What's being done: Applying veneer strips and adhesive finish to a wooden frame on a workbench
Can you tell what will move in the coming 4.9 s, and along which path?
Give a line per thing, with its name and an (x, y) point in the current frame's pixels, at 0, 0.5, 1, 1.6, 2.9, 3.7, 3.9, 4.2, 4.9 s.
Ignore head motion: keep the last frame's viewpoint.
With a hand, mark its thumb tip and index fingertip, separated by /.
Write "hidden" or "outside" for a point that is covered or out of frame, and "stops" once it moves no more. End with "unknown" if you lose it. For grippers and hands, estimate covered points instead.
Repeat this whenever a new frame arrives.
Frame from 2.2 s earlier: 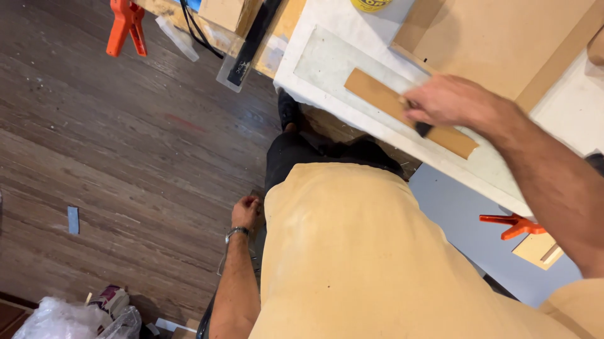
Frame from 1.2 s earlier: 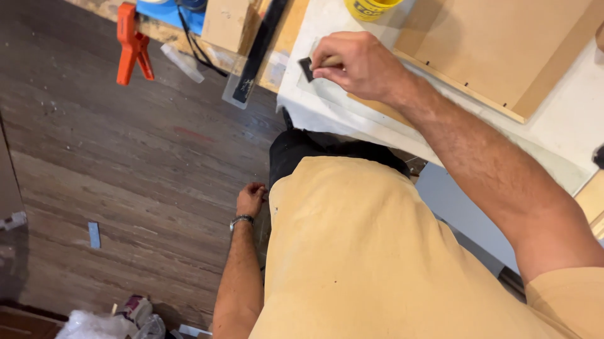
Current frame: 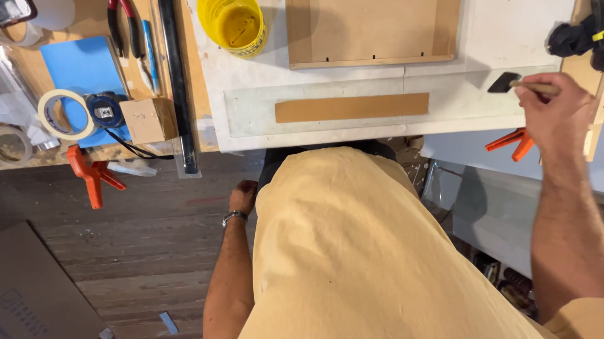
foam brush with wooden handle: (521, 85) (391, 91) (249, 96) (475, 104) (237, 20) stops
left hand: (255, 189)/(255, 193) (247, 202)/(250, 199) (260, 216)/(262, 214) (253, 182)/(251, 181) (206, 170)/(201, 184) (292, 147)/(290, 136) (290, 149)/(286, 137) (294, 152)/(292, 142) (316, 124)/(306, 101)
right hand: (511, 89)/(518, 82) (375, 99)/(387, 98) (229, 111)/(228, 105) (466, 103)/(471, 100) (348, 66)/(346, 65) (434, 104)/(438, 97) (434, 113)/(434, 100) (432, 100)/(433, 102) (440, 80)/(445, 81)

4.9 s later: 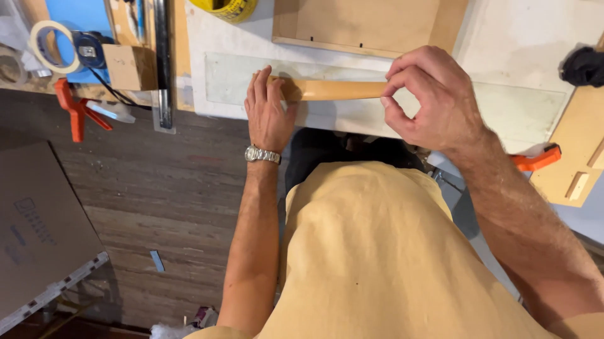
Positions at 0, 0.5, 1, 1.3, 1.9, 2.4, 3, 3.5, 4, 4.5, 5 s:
brown veneer strip: (330, 90) (369, 64) (372, 47) (375, 49) (377, 49) (379, 50) (379, 48) (379, 50) (379, 51) (374, 52) (368, 51)
left hand: (292, 109)/(282, 84) (270, 63)/(266, 60) (281, 27)/(270, 37) (283, 30)/(275, 32) (280, 28)/(267, 23) (281, 29)/(267, 24) (277, 30)/(278, 17) (279, 33)/(281, 20) (280, 36)/(282, 19) stops
right hand: (390, 90)/(393, 92) (471, 54)/(471, 48) (461, 42)/(462, 49) (464, 44)/(466, 53) (466, 46)/(469, 54) (467, 46)/(470, 55) (465, 47)/(468, 53) (464, 45)/(466, 48) (465, 46)/(466, 48) (462, 46)/(466, 48) (457, 44)/(460, 43)

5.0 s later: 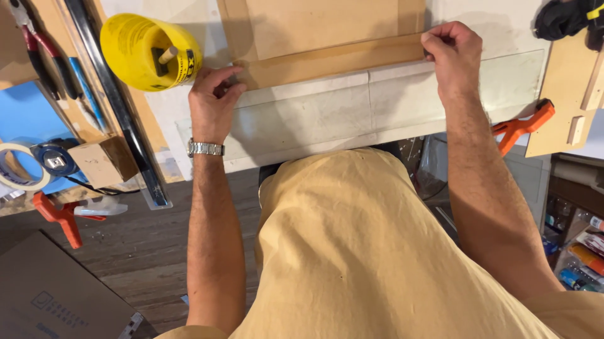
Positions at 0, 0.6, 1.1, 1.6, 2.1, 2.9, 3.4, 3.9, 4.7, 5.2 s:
brown veneer strip: (332, 60) (332, 61) (334, 60) (335, 61) (344, 61) stops
left hand: (242, 88)/(239, 68) (242, 87)/(239, 68) (243, 87)/(241, 69) (240, 88)/(236, 72) (244, 88)/(242, 74) (244, 88)/(242, 73) (245, 88)/(242, 73) (245, 89)/(242, 73) (283, 120)/(251, 85) (397, 125)/(386, 81)
right hand: (423, 38)/(427, 36) (420, 53)/(432, 41) (420, 53)/(434, 40) (417, 54)/(432, 39) (423, 51)/(435, 38) (421, 53)/(436, 38) (421, 53)/(435, 39) (421, 53)/(436, 38) (423, 51)/(439, 37) (424, 50)/(438, 38)

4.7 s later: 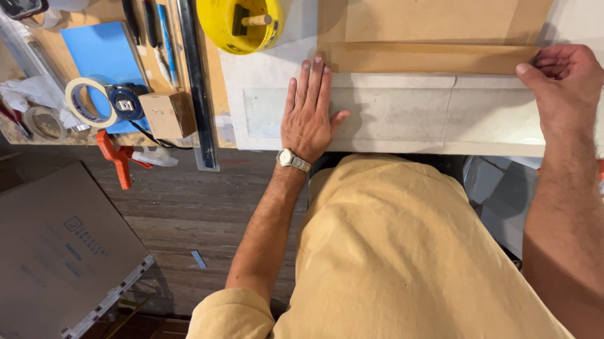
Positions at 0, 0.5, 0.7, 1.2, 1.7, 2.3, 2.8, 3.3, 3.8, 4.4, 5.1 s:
brown veneer strip: (429, 58) (429, 59) (429, 58) (430, 56) (426, 57) (423, 58) (425, 58) (417, 59) stops
left hand: (351, 110)/(328, 68) (470, 139)/(473, 91) (404, 107)/(374, 65) (455, 110)/(432, 67) (490, 134)/(491, 86) (471, 109)/(463, 66) (472, 109)/(465, 66) (523, 117)/(504, 69) (564, 156)/(572, 121) (356, 154)/(334, 177) (243, 152)/(226, 174)
right hand: (519, 64)/(543, 53) (521, 63)/(542, 53) (522, 63)/(539, 53) (519, 68)/(538, 56) (527, 62)/(537, 55) (519, 69)/(539, 59) (527, 68)/(543, 57) outside outside (429, 121)/(459, 74) (300, 82)/(322, 58)

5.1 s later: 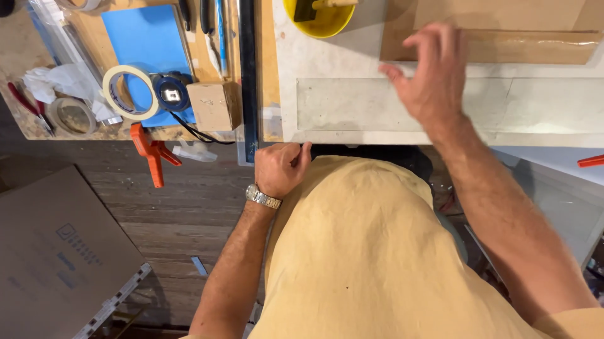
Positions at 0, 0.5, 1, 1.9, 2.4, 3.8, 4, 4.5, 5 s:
black cloth: outside outside outside outside (598, 70) (505, 91) (501, 60) (528, 71) (504, 57)
left hand: (309, 143)/(291, 166) (322, 149)/(304, 170) (354, 154)/(333, 171) (385, 154)/(371, 155) outside (298, 188)/(289, 189) (262, 204)/(260, 205) (255, 208)/(260, 201) (268, 195)/(265, 184)
right hand: (374, 70)/(405, 44) (369, 76)/(406, 48) outside outside outside (498, 109)/(507, 97) (483, 89)/(492, 72) (510, 84)/(525, 70) (483, 86)/(492, 69)

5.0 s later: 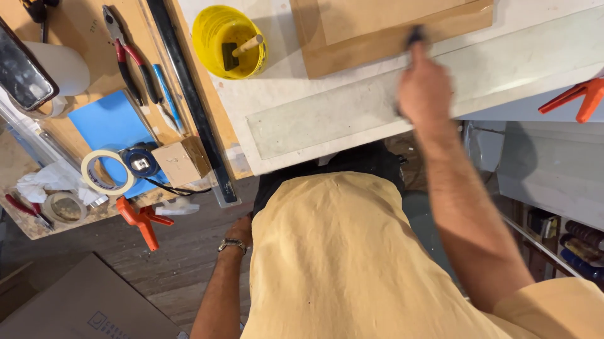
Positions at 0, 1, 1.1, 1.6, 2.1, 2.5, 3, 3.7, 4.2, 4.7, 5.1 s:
black cloth: (415, 40) (361, 49) (380, 107) (317, 59) (316, 64) (452, 96) (482, 12) (506, 52) (470, 45) (409, 101) (362, 64)
left hand: (260, 228)/(256, 218) (252, 211)/(254, 210) (252, 209)/(253, 208) (254, 221)/(255, 215) (258, 215)/(258, 205) (256, 212)/(258, 202) (283, 201)/(279, 198) (308, 190)/(307, 185) (297, 205)/(295, 194) (265, 217)/(265, 205) (255, 219)/(256, 209)
right hand: (405, 70)/(408, 53) (362, 75)/(358, 63) (329, 87)/(323, 69) (330, 82)/(322, 62) (327, 83)/(321, 63) (463, 47)/(459, 25) (477, 40)/(479, 16) (516, 61)/(507, 41) (470, 70)/(468, 51) (347, 107)/(338, 92) (365, 92)/(361, 77)

